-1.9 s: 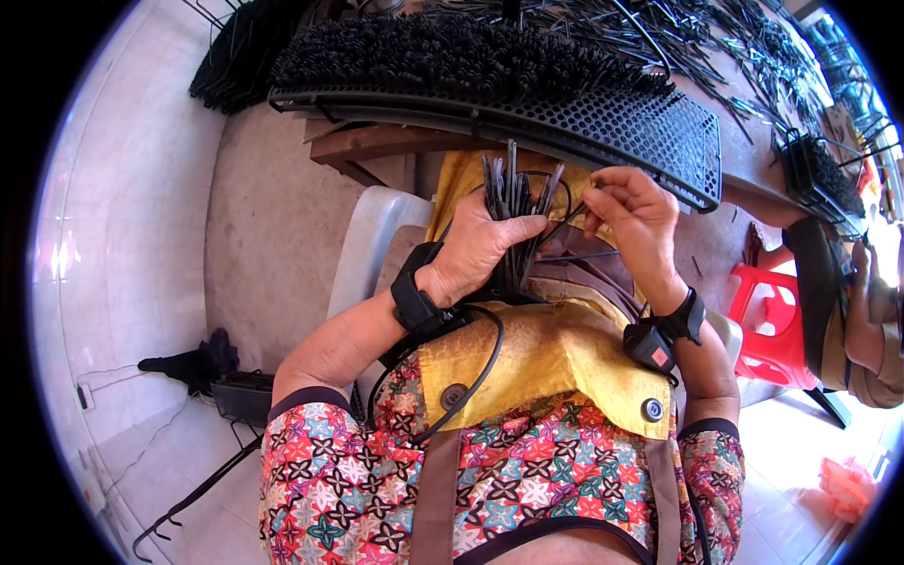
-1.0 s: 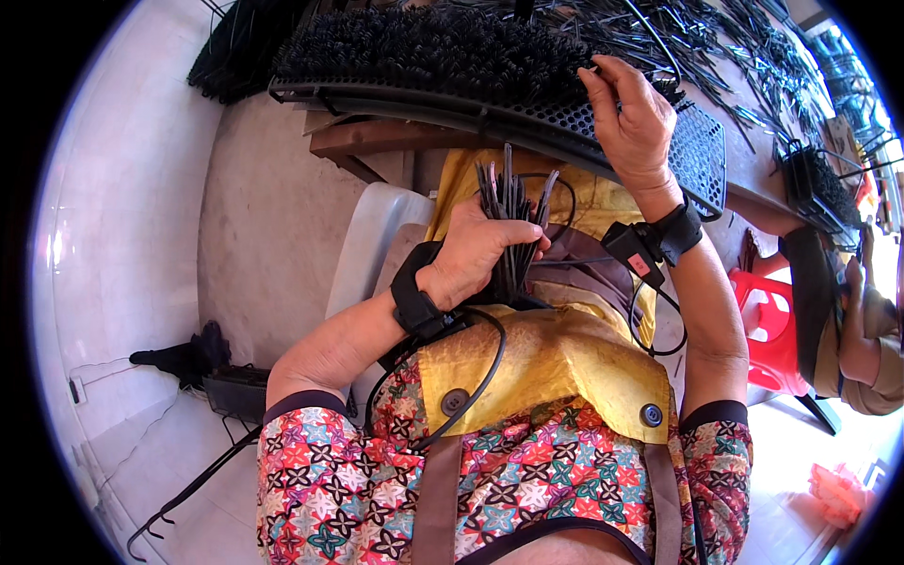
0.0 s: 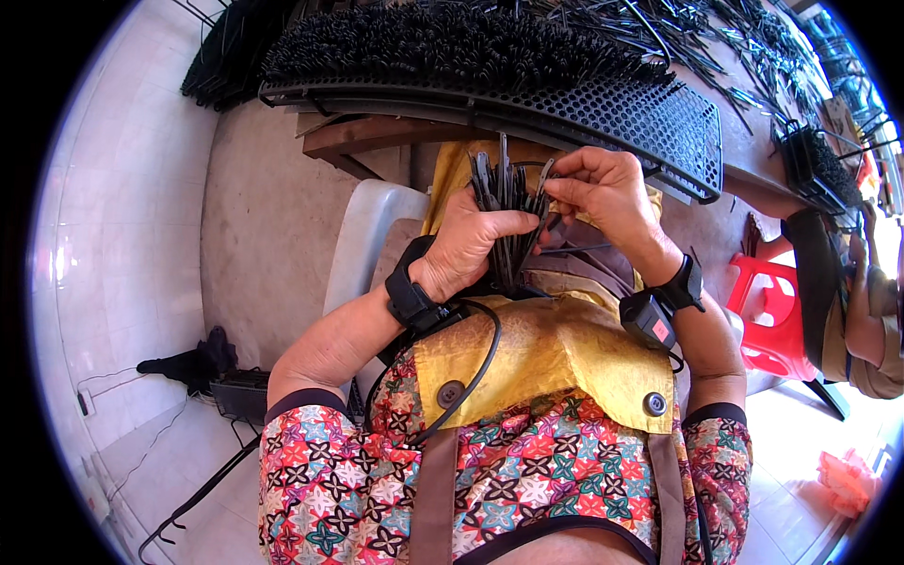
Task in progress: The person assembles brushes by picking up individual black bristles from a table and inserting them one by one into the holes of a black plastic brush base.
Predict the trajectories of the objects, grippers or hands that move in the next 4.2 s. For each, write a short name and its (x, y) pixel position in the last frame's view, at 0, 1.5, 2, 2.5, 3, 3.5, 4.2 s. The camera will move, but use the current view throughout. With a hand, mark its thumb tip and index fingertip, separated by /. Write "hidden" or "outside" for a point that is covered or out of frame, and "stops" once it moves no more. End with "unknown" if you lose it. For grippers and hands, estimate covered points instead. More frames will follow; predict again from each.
black plastic bristle: hidden hidden (606, 124) (560, 77) hidden hidden hidden
black plastic bristle: hidden hidden (528, 181) (536, 183) (544, 181) (589, 78) hidden
left hand: (535, 218)/(539, 201) (528, 217)/(529, 206) (523, 212)/(521, 198) (527, 214)/(525, 200) (532, 217)/(531, 201) (530, 225)/(534, 208) (532, 223)/(529, 209)
right hand: (552, 180)/(551, 175) (554, 120)/(562, 102) (614, 109)/(625, 107) (579, 83)/(573, 73) (567, 97)/(570, 74) (602, 80)/(610, 69) (547, 83)/(540, 71)

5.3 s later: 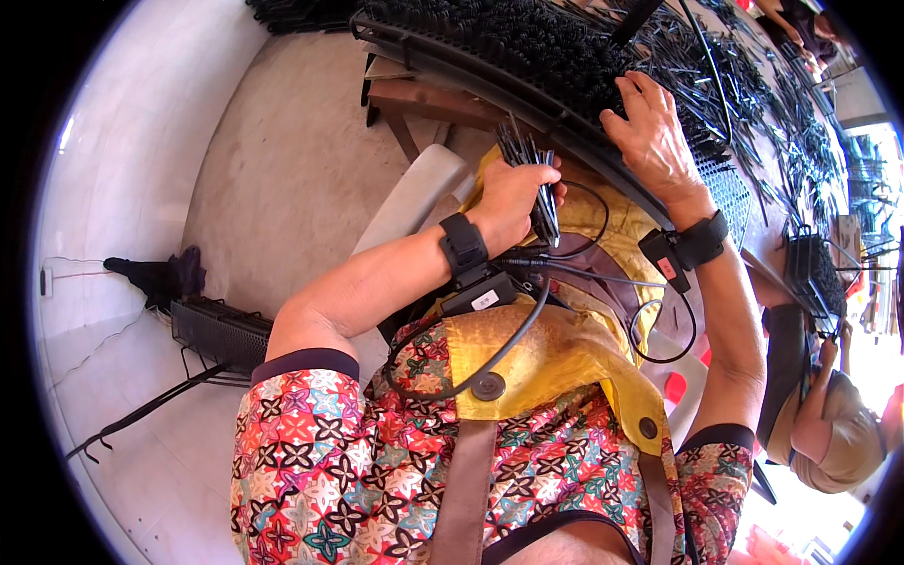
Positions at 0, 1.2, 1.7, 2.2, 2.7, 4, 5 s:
bundle of black plastic bristles: (534, 178) (554, 166) (555, 166) (555, 168) (557, 169) (559, 249) (599, 210)
left hand: (555, 172)/(556, 168) (573, 159)/(570, 151) (574, 163)/(566, 148) (574, 162)/(566, 143) (576, 164)/(568, 145) (573, 263)/(584, 250) (625, 224)/(632, 221)
right hand: (619, 129)/(620, 116) (633, 125)/(621, 109) (653, 106)/(655, 99) (640, 95)/(644, 104) (629, 100)/(636, 105) (599, 111)/(599, 107) (656, 215)/(652, 205)

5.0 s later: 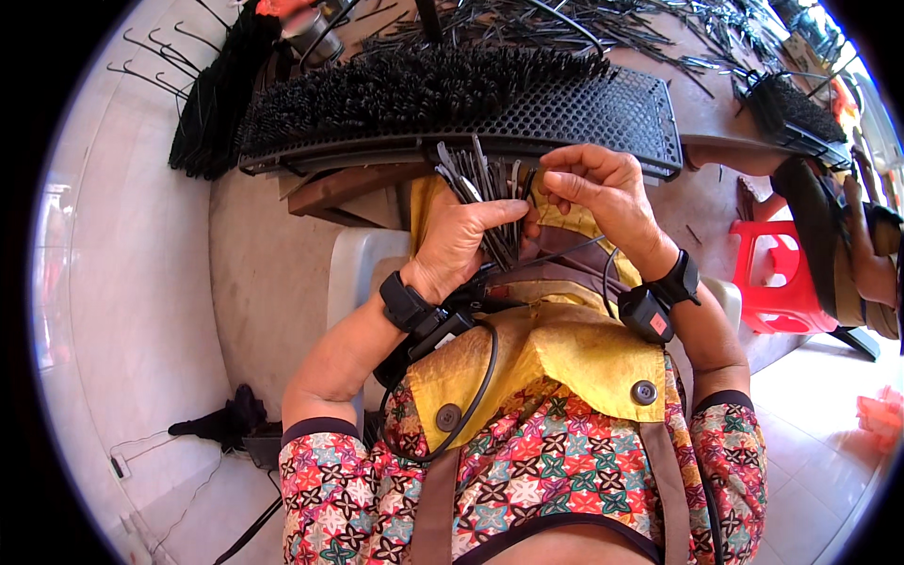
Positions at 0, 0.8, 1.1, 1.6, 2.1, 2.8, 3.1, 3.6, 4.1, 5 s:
bundle of black plastic bristles: (492, 206) (488, 233) (466, 223) (460, 226) (462, 223) (459, 224) (463, 227) (469, 230) (467, 230) (474, 240)
black plastic bristle: hidden (516, 223) (546, 134) (484, 89) hidden hidden hidden hidden hidden hidden
black plastic bristle: hidden hidden hidden hidden (491, 213) (478, 100) hidden hidden hidden hidden
black plastic bristle: hidden hidden hidden hidden hidden hidden hidden (501, 208) (525, 186) hidden
left hand: (523, 203)/(531, 195) (518, 231)/(526, 218) (490, 215)/(492, 212) (480, 217)/(484, 217) (486, 212)/(489, 201) (484, 213)/(484, 211) (490, 217)/(492, 212) (499, 221)/(497, 208) (489, 218)/(490, 203) (500, 238)/(498, 215)
right hand: (549, 174)/(544, 166) (525, 205)/(526, 197) (561, 114)/(566, 105) (490, 85)/(497, 77) (489, 183)/(490, 170) (488, 89)/(489, 74) (471, 110)/(477, 104) (510, 175)/(510, 166) (552, 151)/(554, 139) (504, 118)/(506, 114)

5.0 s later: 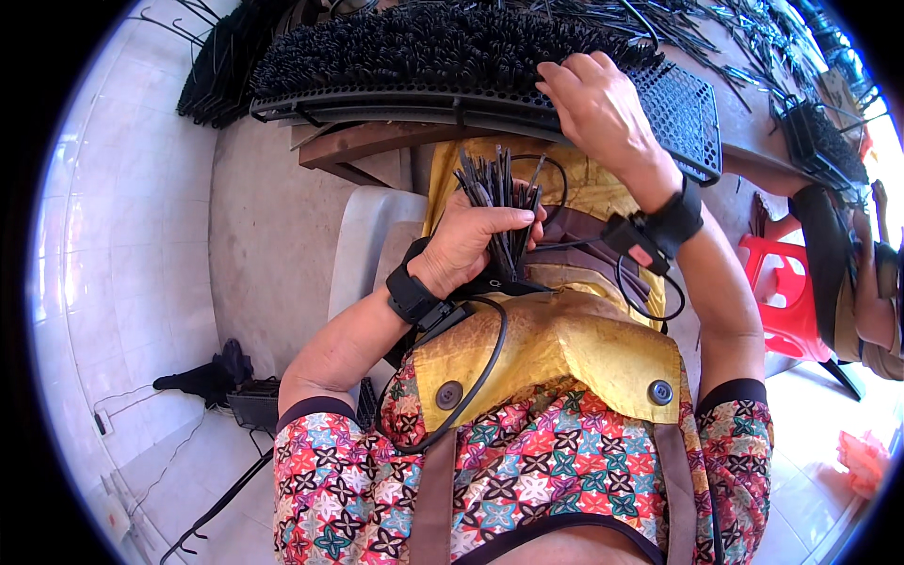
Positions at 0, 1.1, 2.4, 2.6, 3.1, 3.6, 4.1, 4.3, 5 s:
bundle of black plastic bristles: (500, 213) (497, 220) (510, 181) (529, 207) (542, 192) (582, 137) (598, 161) (599, 167) (611, 157)
black plastic bristle: hidden hidden hidden hidden hidden (614, 162) (716, 79) (705, 67) hidden
left hand: (529, 215)/(529, 190) (522, 230)/(537, 213) (532, 181)/(537, 170) (555, 212)/(560, 196) (572, 205)/(574, 189) (612, 141)/(601, 123) (628, 161)/(618, 149) (631, 173)/(621, 162) (642, 164)/(631, 152)
right hand: (552, 90)/(555, 87) (544, 226)/(544, 218) (585, 171)/(597, 160) (573, 180)/(579, 167) (593, 184)/(593, 160) (642, 141)/(646, 136) (745, 85)/(751, 85) (728, 72)/(734, 68) (685, 101)/(692, 83)

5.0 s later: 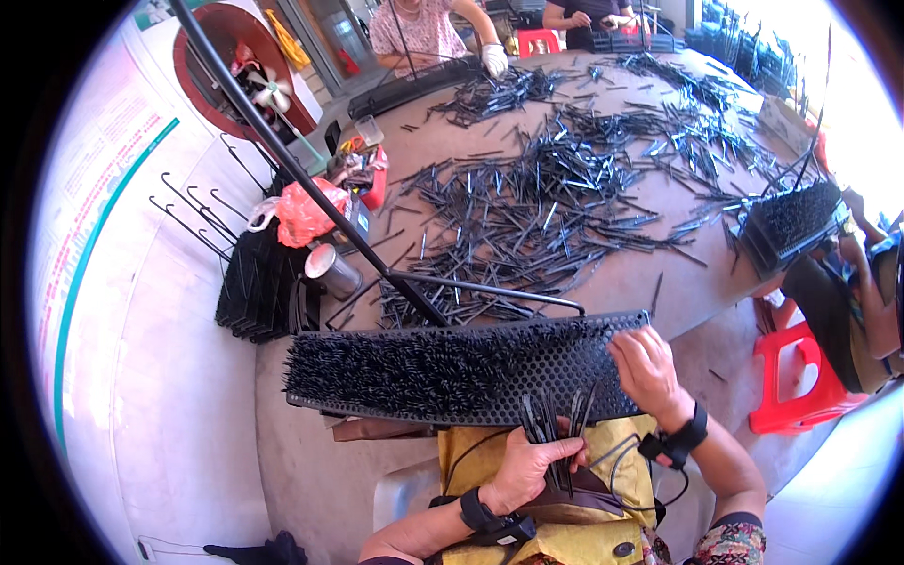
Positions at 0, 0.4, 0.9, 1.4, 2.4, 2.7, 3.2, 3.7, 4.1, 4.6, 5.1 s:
black plastic bristle: hidden (593, 416) (648, 335) (620, 319) hidden hidden hidden hidden hidden hidden hidden
black plastic bristle: hidden hidden hidden hidden (646, 319) (634, 316) (625, 323) (620, 327) (620, 327) hidden hidden
black plastic bristle: hidden hidden hidden hidden (594, 424) (596, 422) (599, 422) (601, 419) (655, 313) hidden hidden
left hand: (579, 438)/(572, 427) (590, 441)/(585, 430) (573, 460)/(582, 450) (580, 458)/(583, 454) (588, 442)/(587, 435) (590, 441)/(589, 435) (593, 440)/(592, 433) (600, 432)/(598, 430) (579, 442)/(587, 435) (592, 444)/(594, 439) (595, 439)/(597, 432)
right hand: (617, 351)/(617, 338) (604, 400)/(608, 385) (668, 323)/(676, 306) (633, 312)/(637, 296) (672, 302)/(677, 294) (648, 305)/(656, 298) (638, 315)/(639, 307) (613, 386)/(612, 376) (675, 302)/(681, 288) (627, 329)/(634, 310) (602, 424)/(603, 415)

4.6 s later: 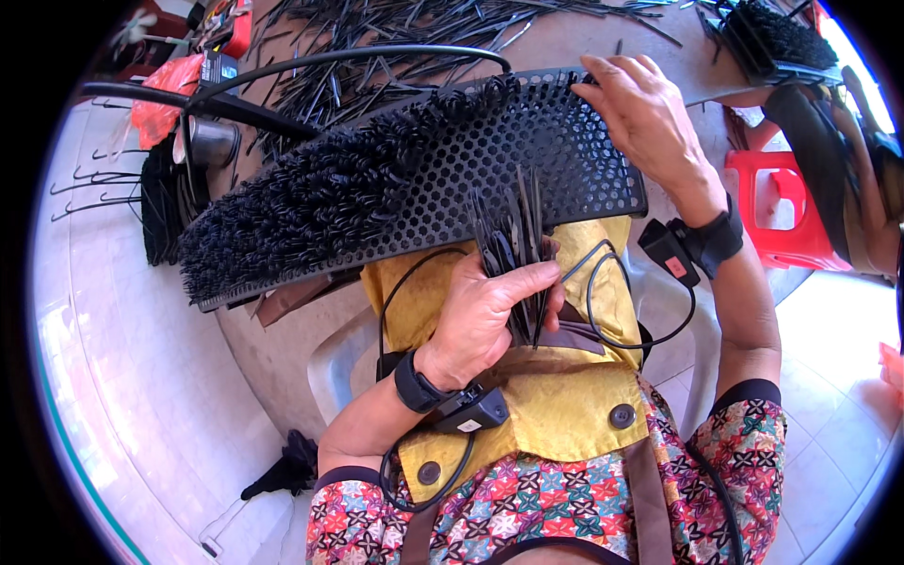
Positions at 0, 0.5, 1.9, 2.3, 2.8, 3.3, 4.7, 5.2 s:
bundle of black plastic bristles: (517, 260) (517, 250) (518, 257) (519, 261) (520, 264) (519, 266) (488, 263) (493, 266)
black plastic bristle: hidden hidden (621, 56) (603, 79) (594, 82) hidden hidden hidden
black plastic bristle: hidden hidden (557, 221) (559, 222) (561, 224) (562, 225) (521, 90) (517, 98)
left hand: (553, 264)/(555, 255) (557, 257)/(558, 244) (548, 257)/(556, 267) (548, 260)/(558, 267) (552, 268)/(561, 267) (548, 267)/(561, 258) (518, 263)/(527, 245) (526, 268)/(528, 245)
right hand: (583, 91)/(591, 65) (564, 232)/(563, 218) (646, 45)/(651, 32) (632, 78)/(624, 56) (614, 78)/(602, 63) (554, 203)/(549, 182) (546, 68)/(551, 52) (526, 85)/(519, 70)

